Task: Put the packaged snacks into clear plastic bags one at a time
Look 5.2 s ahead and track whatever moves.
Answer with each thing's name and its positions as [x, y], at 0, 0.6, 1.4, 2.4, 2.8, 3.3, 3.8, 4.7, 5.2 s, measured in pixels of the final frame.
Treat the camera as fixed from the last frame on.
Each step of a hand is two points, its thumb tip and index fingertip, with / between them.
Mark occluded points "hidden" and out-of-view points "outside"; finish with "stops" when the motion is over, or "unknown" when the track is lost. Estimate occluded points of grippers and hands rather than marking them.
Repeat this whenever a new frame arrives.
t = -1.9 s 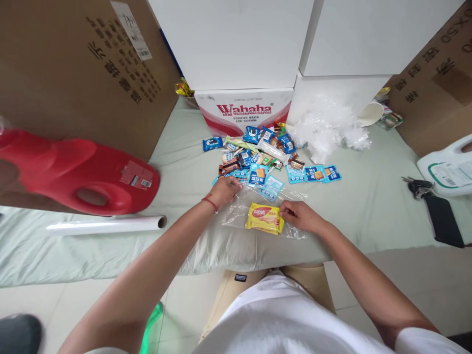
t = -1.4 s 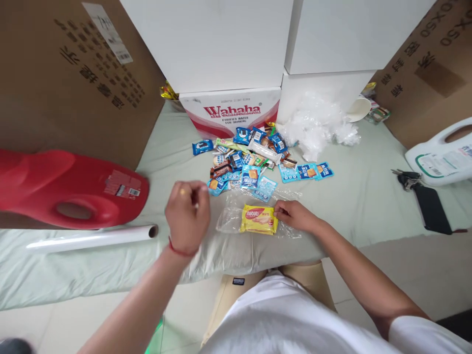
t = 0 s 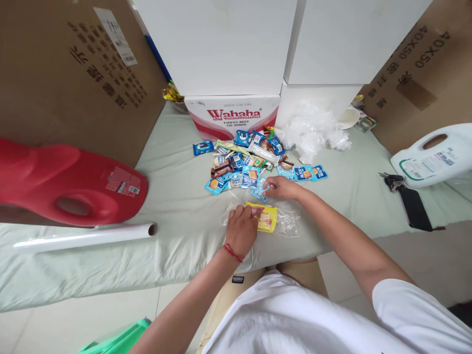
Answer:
yellow wafer snack pack: [264, 217] [255, 218] [255, 219] [259, 215] [258, 218] [259, 219] [252, 214] [258, 216] [257, 209]
clear plastic wrap sheet: [271, 214] [253, 219] [242, 219] [263, 220] [268, 220] [265, 220] [253, 216] [258, 216] [258, 209]
left hand: [255, 218]/[260, 209] [234, 218]/[237, 209] unknown
right hand: [263, 194]/[265, 191] [262, 230]/[246, 220] [264, 231]/[246, 226] [271, 234]/[262, 232] [283, 218]/[283, 218] [269, 210]/[275, 214] [259, 216]/[252, 215] [274, 252]/[268, 251] [282, 248]/[278, 254]

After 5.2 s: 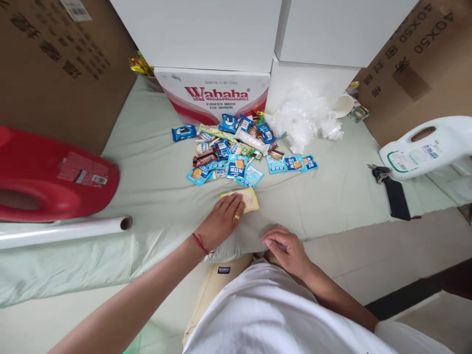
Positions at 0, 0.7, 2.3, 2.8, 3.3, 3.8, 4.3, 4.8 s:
yellow wafer snack pack: [243, 201] [259, 208] [356, 126] [356, 120] [357, 112] stops
clear plastic wrap sheet: [243, 201] [259, 208] [356, 126] [356, 120] [357, 112] stops
clear plastic wrap sheet: hidden hidden hidden hidden [298, 136] [305, 134] [292, 184] [290, 213]
left hand: [235, 214]/[246, 205] [249, 214]/[256, 208] unknown
right hand: [267, 241]/[263, 247] [265, 222]/[254, 208] [354, 121]/[358, 120] unknown

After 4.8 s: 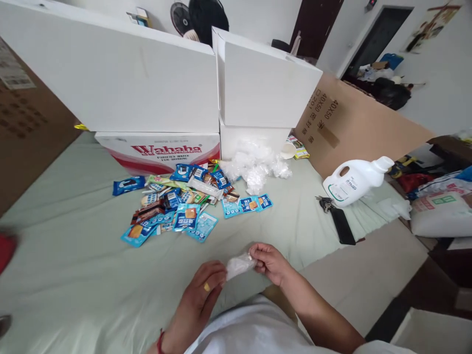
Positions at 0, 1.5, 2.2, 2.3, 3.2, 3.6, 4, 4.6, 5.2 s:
clear plastic wrap sheet: [240, 265] [187, 292] [205, 284] [201, 294] [204, 267] [191, 269] [189, 277] [186, 283] [186, 282]
left hand: [220, 282]/[229, 279] [157, 294]/[158, 295] [199, 311]/[194, 294] [177, 291]/[182, 292] [165, 252]/[168, 260] [151, 255]/[166, 262] [137, 266]/[172, 263] unknown
right hand: [249, 251]/[253, 255] [205, 289]/[208, 284] [210, 286]/[209, 285] [216, 283]/[216, 281] [224, 270]/[225, 261] [180, 285]/[179, 287] [168, 313]/[172, 295] [174, 307]/[173, 304] [181, 294]/[183, 290]

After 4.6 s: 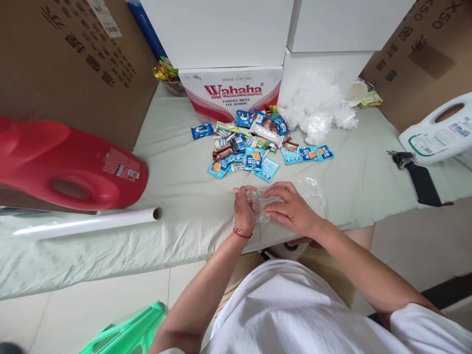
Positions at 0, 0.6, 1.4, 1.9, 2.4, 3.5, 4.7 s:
clear plastic wrap sheet: [269, 202] [266, 203] [286, 218] [276, 218] [277, 219] [267, 221] [270, 208]
right hand: [267, 213]/[264, 213] [269, 207]/[268, 206] [271, 173]/[275, 177] [245, 178]/[248, 180] [249, 176]/[252, 178] [241, 181]/[244, 181] [270, 169]/[275, 169]

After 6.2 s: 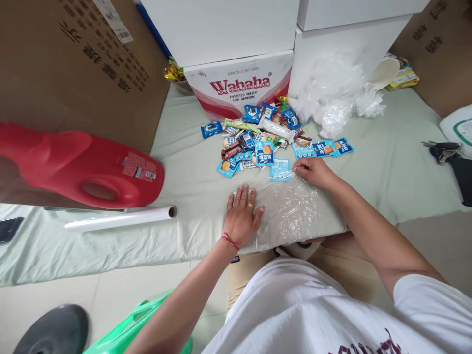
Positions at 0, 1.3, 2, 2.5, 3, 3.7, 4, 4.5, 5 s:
clear plastic wrap sheet: [284, 210] [280, 214] [272, 209] [272, 212] [271, 212] [277, 209] [278, 210] [274, 213] [260, 214]
left hand: [260, 209]/[255, 191] [265, 215]/[258, 194] [253, 202]/[255, 191] [250, 192]/[254, 187] unknown
right hand: [292, 172]/[296, 175] [268, 184]/[273, 182] [270, 208]/[281, 214] [262, 237]/[265, 244] [239, 259]/[241, 261] [264, 255]/[256, 245] [312, 250]/[308, 227] [300, 219]/[296, 199] [315, 185]/[315, 175]

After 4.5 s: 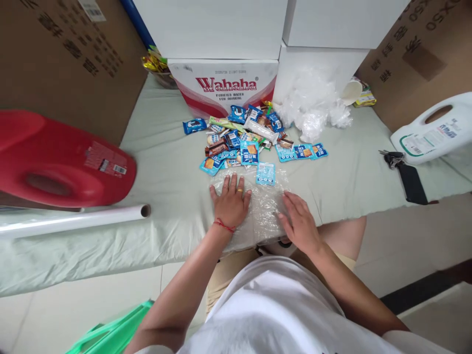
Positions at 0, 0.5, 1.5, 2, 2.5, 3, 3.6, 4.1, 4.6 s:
clear plastic wrap sheet: [258, 208] [243, 211] stops
white snack bar: [261, 131] [261, 131] [252, 116] [222, 122] [262, 163] [248, 203] [247, 202] [245, 197] [247, 202]
light green snack bar: [226, 124] [226, 124] [226, 124] [212, 121] [247, 167] [233, 203] [233, 198] [234, 195] hidden
left hand: [249, 191]/[245, 177] [241, 188]/[240, 176] [237, 186]/[237, 174] [237, 186]/[237, 174] [226, 179]/[236, 175] stops
right hand: [282, 214]/[279, 196] [296, 184]/[296, 175] [259, 127]/[261, 122] [234, 126]/[233, 120] [270, 175]/[267, 170] [263, 205]/[260, 199] [254, 206]/[252, 197] [254, 206]/[249, 196] [254, 210]/[248, 196]

